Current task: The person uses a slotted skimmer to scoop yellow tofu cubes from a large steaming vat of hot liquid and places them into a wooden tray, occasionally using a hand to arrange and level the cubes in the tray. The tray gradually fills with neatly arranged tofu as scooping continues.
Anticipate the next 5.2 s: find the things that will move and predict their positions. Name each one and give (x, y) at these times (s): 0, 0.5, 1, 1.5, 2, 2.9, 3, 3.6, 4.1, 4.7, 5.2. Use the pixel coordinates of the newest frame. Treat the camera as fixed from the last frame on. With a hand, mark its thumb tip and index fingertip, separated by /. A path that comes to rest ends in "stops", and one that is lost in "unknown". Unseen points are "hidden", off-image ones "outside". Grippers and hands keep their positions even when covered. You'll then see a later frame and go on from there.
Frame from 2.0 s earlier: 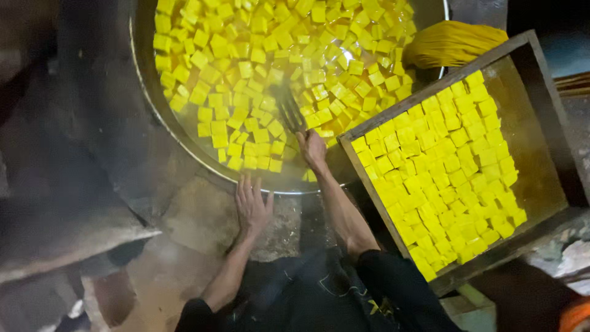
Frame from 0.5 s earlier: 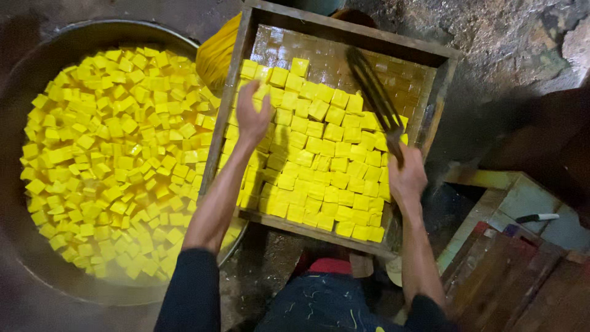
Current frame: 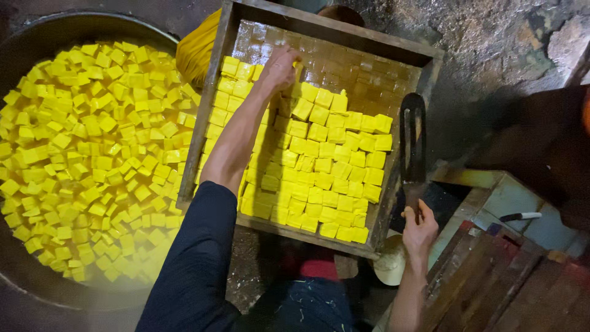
dark slotted skimmer: (413, 152) (401, 159) (401, 159) (385, 131) (166, 201) (150, 207) (169, 208) (160, 220) (155, 209) (103, 182) (274, 62)
yellow tofu cube: (295, 68) (289, 65) (283, 61) (277, 57) stops
pair of yellow tofu cubes: hidden hidden hidden hidden hidden hidden hidden (147, 216) (150, 193) (83, 156) (258, 30)
left hand: (298, 64)/(304, 56) (291, 52)/(286, 40) (288, 61)/(297, 47) (186, 186)/(182, 182) (154, 281)/(133, 285) (185, 271)/(166, 269) (190, 271)/(171, 268) (190, 272)/(169, 271) (185, 275)/(163, 273) (179, 276)/(157, 274) (162, 209)/(136, 206)
right hand: (409, 209)/(418, 200) (401, 214)/(408, 204) (401, 214)/(407, 204) (378, 184)/(375, 187) (207, 212)/(219, 210) (163, 212)/(178, 201) (178, 213)/(194, 204) (183, 222)/(199, 212) (165, 217)/(178, 211) (153, 205)/(161, 205) (298, 90)/(311, 97)

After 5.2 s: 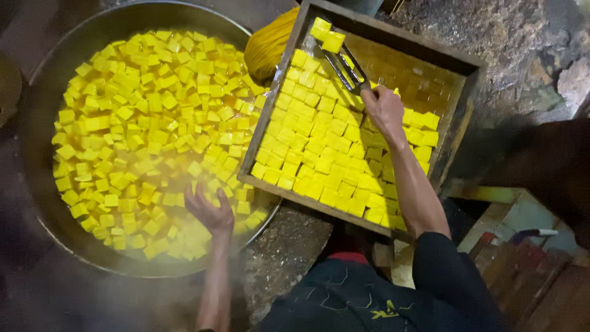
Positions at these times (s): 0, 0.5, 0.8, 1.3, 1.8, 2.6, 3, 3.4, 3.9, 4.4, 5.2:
dark slotted skimmer: (341, 63) (346, 47) (202, 153) (191, 187) (268, 108) (428, 122) (371, 106) (222, 180) (219, 190) (191, 177) (219, 182)
pair of yellow tofu cubes: (327, 35) (305, 48) (305, 48) (305, 48) (305, 48) hidden hidden hidden hidden hidden hidden
small scoop of yellow tofu cubes: hidden hidden hidden hidden (240, 79) (324, 64) hidden hidden hidden hidden hidden
row of yellow tofu cubes: hidden hidden hidden hidden hidden hidden hidden hidden hidden (178, 158) (206, 176)
left hand: (220, 189)/(198, 183) (201, 229)/(178, 224) (212, 244)/(189, 245) (216, 241)/(190, 239) (206, 237)/(186, 233) (341, 64)/(340, 44) (257, 163)/(255, 143) (181, 260)/(159, 265) (224, 248)/(201, 249) stops
right hand: (362, 88)/(369, 97) (362, 74)/(370, 63) (251, 177)/(257, 179) (204, 201)/(209, 192) (306, 150)/(306, 147) (424, 171)/(429, 163) (388, 150)/(390, 157) (260, 189)/(267, 189) (223, 194)/(238, 192) (187, 184)/(201, 196) (225, 184)/(239, 178)

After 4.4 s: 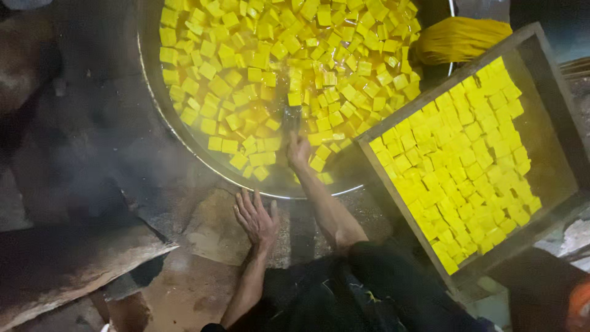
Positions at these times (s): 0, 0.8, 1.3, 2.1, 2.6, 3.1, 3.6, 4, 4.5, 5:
dark slotted skimmer: (293, 115) (308, 136) (278, 110) (531, 160) (546, 203) (528, 263) (494, 192) (322, 146) (316, 150) (288, 132)
row of yellow tofu cubes: (295, 89) (303, 124) (275, 102) (541, 153) (517, 150) (495, 128) hidden hidden hidden hidden
left hand: (274, 201)/(253, 186) (272, 201)/(250, 188) (266, 200)/(241, 187) (278, 180)/(259, 169) (397, 178)/(396, 160) (532, 170)/(533, 167) (349, 108)/(327, 86) (277, 186)/(255, 170) (286, 201)/(267, 187) (287, 202)/(268, 188)
right hand: (287, 119)/(287, 138) (315, 143)/(326, 144) (296, 139)/(298, 141) (530, 195)/(538, 199) (532, 234)/(538, 237) (517, 302)/(508, 302) (467, 245)/(463, 246) (345, 172)/(353, 176) (343, 178)/(352, 179) (292, 139)/(304, 137)

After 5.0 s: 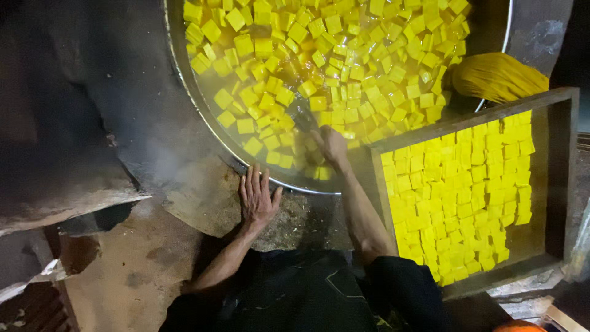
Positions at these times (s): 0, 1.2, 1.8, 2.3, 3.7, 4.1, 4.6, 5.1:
dark slotted skimmer: (302, 118) (420, 163) (496, 255) (489, 293) (445, 219) (335, 156) (310, 124) (315, 127)
row of yellow tofu cubes: hidden (426, 139) (494, 230) (498, 235) hidden hidden hidden hidden
left hand: (280, 188)/(265, 168) (264, 182)/(247, 164) (349, 190)/(355, 177) (507, 238)/(533, 241) (272, 105)/(249, 89) (288, 185)/(274, 163) (286, 196)/(272, 177) (284, 195)/(271, 177)
right hand: (305, 127)/(317, 128) (412, 220)/(412, 214) (493, 292)/(500, 297) (458, 324)/(460, 324) (424, 262)/(424, 259) (348, 184)/(355, 186) (318, 141)/(323, 144) (321, 144)/(330, 147)

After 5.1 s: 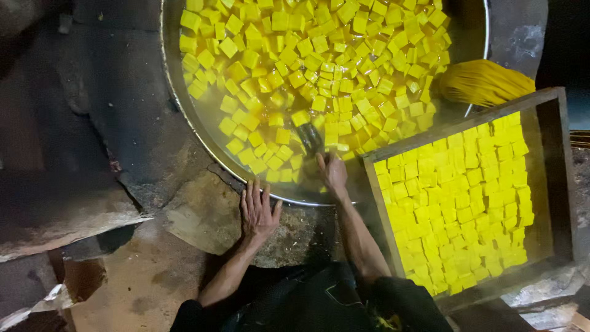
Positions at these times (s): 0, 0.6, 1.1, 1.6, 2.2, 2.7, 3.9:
dark slotted skimmer: (307, 134) (289, 107) (354, 105) (503, 248) (534, 272) (440, 315) (433, 312)
row of yellow tofu cubes: (301, 117) (282, 90) (352, 83) (515, 243) (528, 253) (519, 244) (511, 243)
left hand: (280, 203)/(265, 185) (277, 199)/(263, 181) (270, 189)/(256, 171) (283, 188)/(271, 175) (486, 224)/(498, 213) (522, 229)/(531, 227) (498, 231)/(518, 238)
right hand: (313, 150)/(323, 153) (297, 128)/(302, 131) (369, 166)/(369, 161) (496, 294)/(495, 293) (510, 307)/(510, 309) outside outside

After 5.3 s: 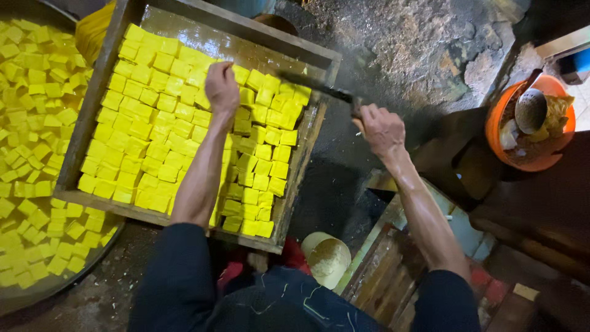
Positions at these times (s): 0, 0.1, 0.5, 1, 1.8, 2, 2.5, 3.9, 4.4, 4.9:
dark slotted skimmer: (321, 88) (322, 80) (337, 89) (98, 174) (47, 198) (52, 192) (18, 208) (199, 70) (232, 28) (238, 35)
row of yellow tofu cubes: hidden hidden hidden hidden (1, 199) (13, 199) outside (154, 43) (167, 15) (178, 25)
left hand: (231, 60)/(233, 54) (222, 76)/(224, 73) (130, 184)/(144, 184) (46, 272)/(27, 274) (96, 268)/(83, 266) (95, 269)/(84, 265) (91, 273)/(74, 270) (131, 171)/(103, 154) (142, 83)/(121, 61) (172, 13)/(179, 11)
right hand: (353, 122)/(366, 115) (354, 118)/(366, 111) (362, 123)/(372, 117) (160, 196)/(167, 192) (53, 207)/(73, 197) (69, 196)/(83, 182) (33, 212)/(47, 200) (233, 96)/(245, 93) (247, 54)/(260, 47) (264, 78)/(275, 71)

